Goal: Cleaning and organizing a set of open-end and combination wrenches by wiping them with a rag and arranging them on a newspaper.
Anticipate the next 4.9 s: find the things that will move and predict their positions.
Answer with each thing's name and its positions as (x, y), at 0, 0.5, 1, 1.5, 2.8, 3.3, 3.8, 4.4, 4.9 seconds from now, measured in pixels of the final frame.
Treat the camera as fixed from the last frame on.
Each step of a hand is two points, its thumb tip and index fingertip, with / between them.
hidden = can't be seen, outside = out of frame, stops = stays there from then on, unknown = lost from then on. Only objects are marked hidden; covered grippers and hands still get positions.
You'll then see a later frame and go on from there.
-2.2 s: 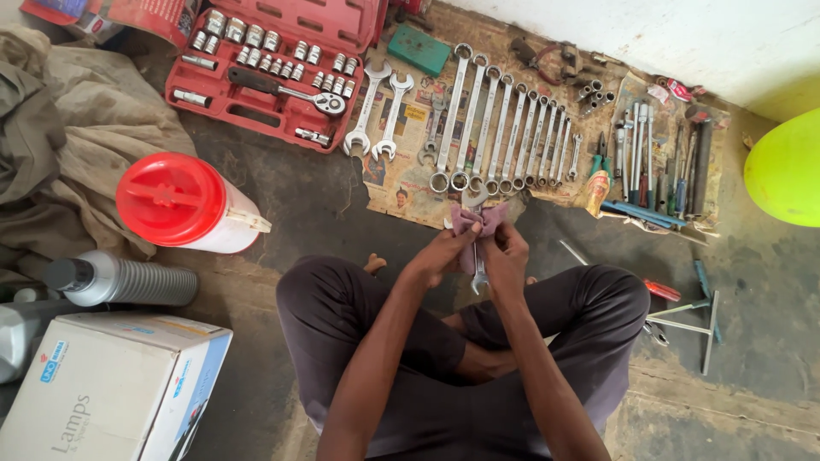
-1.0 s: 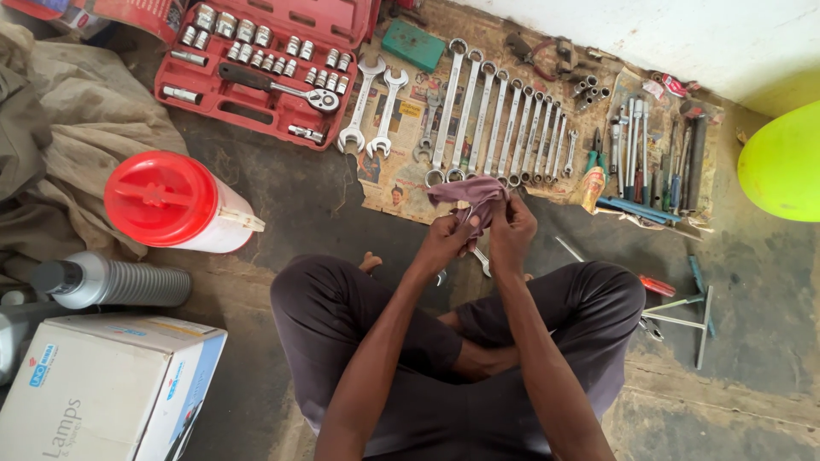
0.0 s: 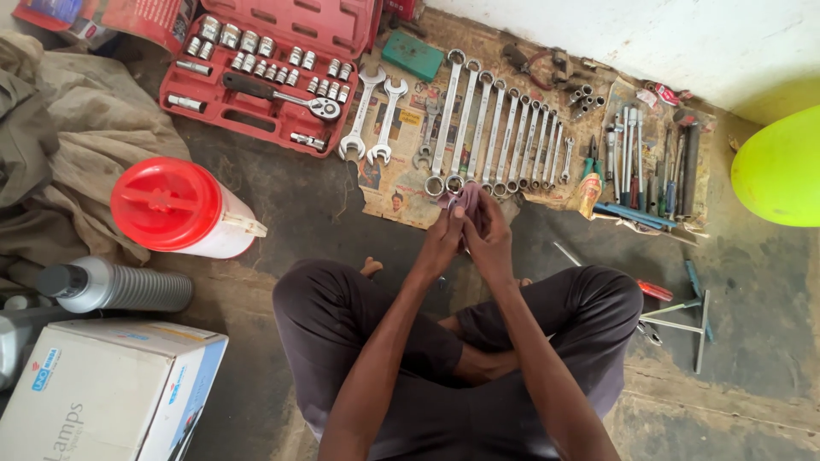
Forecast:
mauve cleaning rag: (466, 199) (467, 201) (488, 211) (544, 196) (478, 222) (501, 231) (492, 207) (472, 226) (466, 195)
shiny open-end wrench: (452, 233) (439, 236) (461, 241) (469, 227) (467, 219) (473, 230) (462, 244) (465, 236) (461, 235)
left hand: (458, 208)/(466, 210) (466, 212)/(455, 192) (487, 243)/(479, 216) (468, 233)/(471, 226) (461, 235)/(463, 215) (465, 245)/(467, 235) (468, 219)/(472, 239) (454, 214)/(477, 232) (454, 215)/(466, 245)
right hand: (464, 216)/(476, 190) (472, 201)/(474, 194) (506, 193)/(496, 191) (567, 191)/(560, 184) (488, 223)/(491, 197) (511, 207)/(503, 202) (500, 198)/(498, 186) (474, 228)/(471, 211) (482, 202)/(481, 186)

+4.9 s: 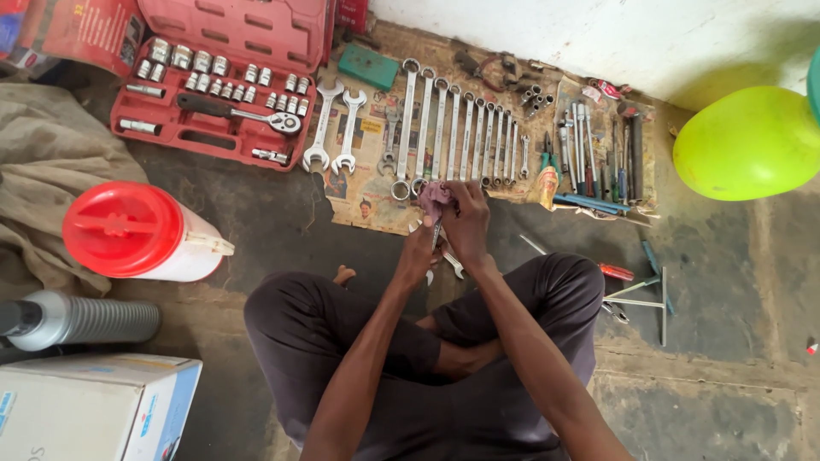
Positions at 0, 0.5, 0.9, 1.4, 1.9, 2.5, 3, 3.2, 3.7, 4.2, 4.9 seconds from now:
mauve cleaning rag: (434, 199) (437, 223) (435, 198) (427, 213) (433, 225) (443, 235) (452, 246) (456, 258) (462, 260) (438, 237) (431, 226)
shiny open-end wrench: (434, 238) (430, 230) (435, 233) (426, 236) (423, 253) (423, 248) (434, 259) (444, 248) (471, 220) (471, 211) (462, 235)
left hand: (425, 219)/(441, 247) (422, 217)/(428, 218) (428, 217)/(429, 215) (418, 213)/(425, 216) (432, 218)/(438, 220) (439, 226)/(432, 237) (448, 229)/(454, 240) (456, 238)/(459, 248) (464, 260)/(469, 260) (434, 228)/(444, 228) (428, 221)/(429, 217)
right hand: (450, 204)/(447, 188) (435, 230)/(444, 220) (442, 192)/(440, 195) (424, 222)/(423, 210) (427, 232)/(427, 231) (456, 214)/(451, 205) (457, 207)/(444, 213) (467, 200)/(454, 207) (496, 181)/(485, 185) (515, 200)/(503, 198) (452, 239)/(453, 227)

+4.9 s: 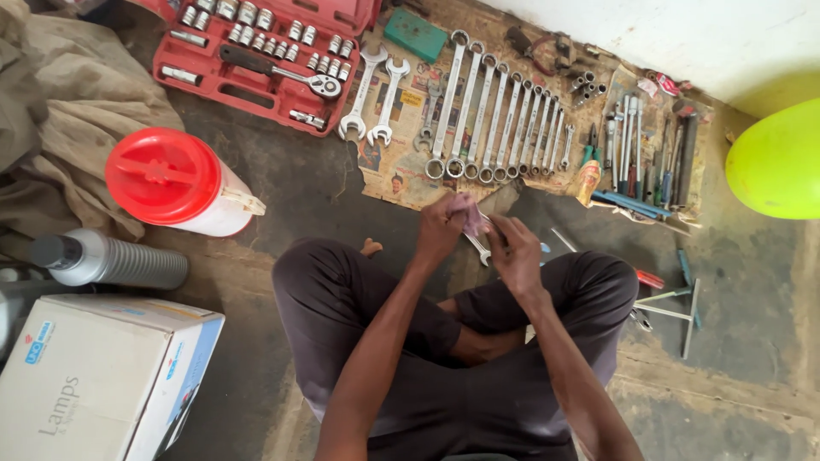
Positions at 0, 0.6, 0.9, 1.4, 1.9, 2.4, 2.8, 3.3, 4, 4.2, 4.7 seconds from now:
mauve cleaning rag: (465, 213) (469, 195) (476, 210) (457, 199) (478, 210) (476, 220) (424, 199) (485, 222) (486, 218) (486, 216) (455, 203)
shiny open-end wrench: (497, 227) (489, 247) (481, 257) (468, 248) (484, 258) (478, 268) (450, 239) (471, 216) (469, 210) (468, 204) (464, 238)
left hand: (463, 207)/(463, 203) (452, 185)/(468, 190) (476, 210)/(477, 197) (458, 205)/(465, 186) (457, 198)/(490, 208) (482, 222)/(480, 214) (403, 180)/(425, 184) (476, 210)/(485, 200) (484, 220)/(488, 197) (482, 212)/(493, 191) (441, 186)/(463, 191)
right hand: (486, 229)/(489, 217) (493, 225)/(471, 234) (487, 234)/(483, 249) (472, 237)/(455, 250) (492, 232)/(479, 246) (480, 242)/(468, 253) (468, 247)/(455, 245) (517, 224)/(499, 221) (515, 231)/(496, 236) (512, 231)/(497, 236) (492, 256)/(470, 260)

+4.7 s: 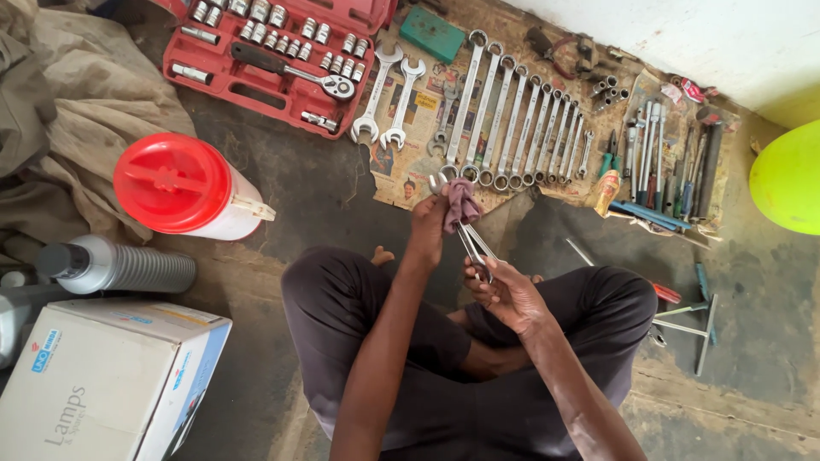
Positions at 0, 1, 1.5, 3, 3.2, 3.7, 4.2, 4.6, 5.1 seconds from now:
mauve cleaning rag: (459, 204) (406, 193) (409, 188) (437, 205) (425, 207) (467, 248) (408, 221) (441, 230) (422, 226)
shiny open-end wrench: (466, 241) (431, 108) (427, 104) (436, 118) stops
shiny open-end wrench: (478, 241) (478, 241) hidden (476, 246) (483, 245) (470, 236) (441, 254) (459, 254) (447, 264)
left hand: (445, 186)/(468, 192) (393, 187)/(412, 183) (397, 183)/(415, 186) (437, 211)/(442, 204) (425, 216)/(428, 206) (469, 241)/(473, 233) (409, 208)/(405, 203) (437, 215)/(451, 212) (426, 217)/(420, 211)
right hand: (493, 260)/(471, 263) (426, 132)/(423, 131) (415, 152)/(421, 159) (488, 264)/(493, 251) (489, 260)/(492, 254) (486, 253)/(476, 240) (460, 277)/(446, 263) (467, 268)/(456, 268) (459, 284)/(458, 294)

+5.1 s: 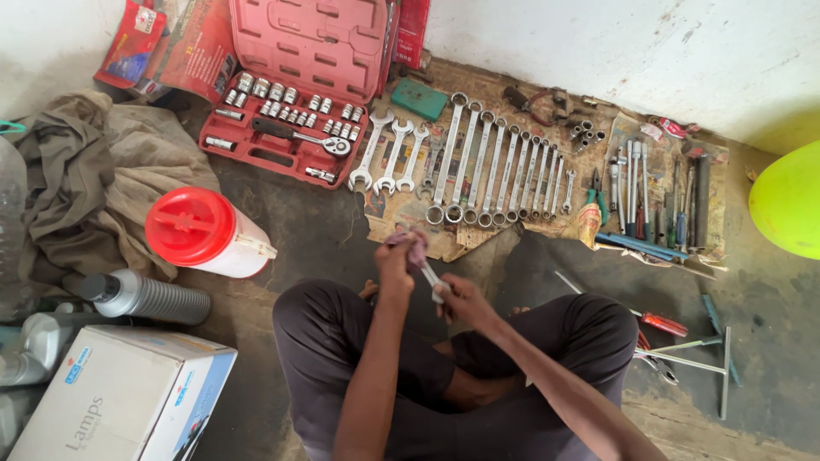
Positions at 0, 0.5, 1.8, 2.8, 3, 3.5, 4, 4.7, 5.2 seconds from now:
mauve cleaning rag: (409, 246) (408, 245) (453, 257) (477, 281) (472, 277) (462, 268) (448, 252) stops
shiny open-end wrench: (429, 274) (422, 278) (442, 243) (510, 230) (510, 227) (474, 219) (421, 164) (427, 167) (427, 168)
left hand: (411, 237)/(407, 233) (400, 223)/(410, 229) (451, 242)/(461, 243) (483, 272)/(489, 269) (481, 268)/(479, 263) (467, 248)/(464, 250) (443, 232)/(442, 240) (444, 230)/(449, 238) (445, 232)/(450, 240)
right hand: (436, 287)/(438, 299) (426, 299)/(431, 311) (448, 278)/(447, 283) (531, 207)/(520, 209) (529, 204)/(514, 207) (471, 222)/(471, 229) (430, 169)/(433, 176) (425, 170)/(433, 179) (420, 172)/(434, 172)

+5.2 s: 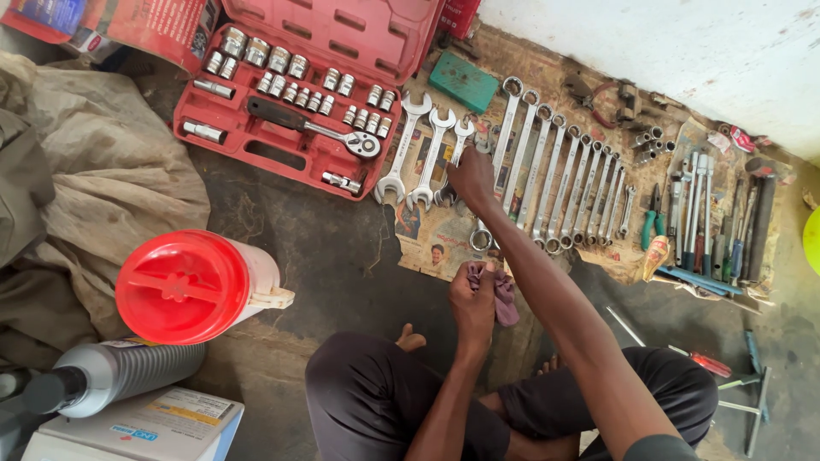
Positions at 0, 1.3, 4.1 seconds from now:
shiny open-end wrench: (455, 159) (460, 178) (460, 178)
dull grey open-end wrench: (482, 136) (489, 157) hidden
right hand: (447, 163)/(463, 165) (486, 178)/(496, 185) (575, 432)/(569, 419)

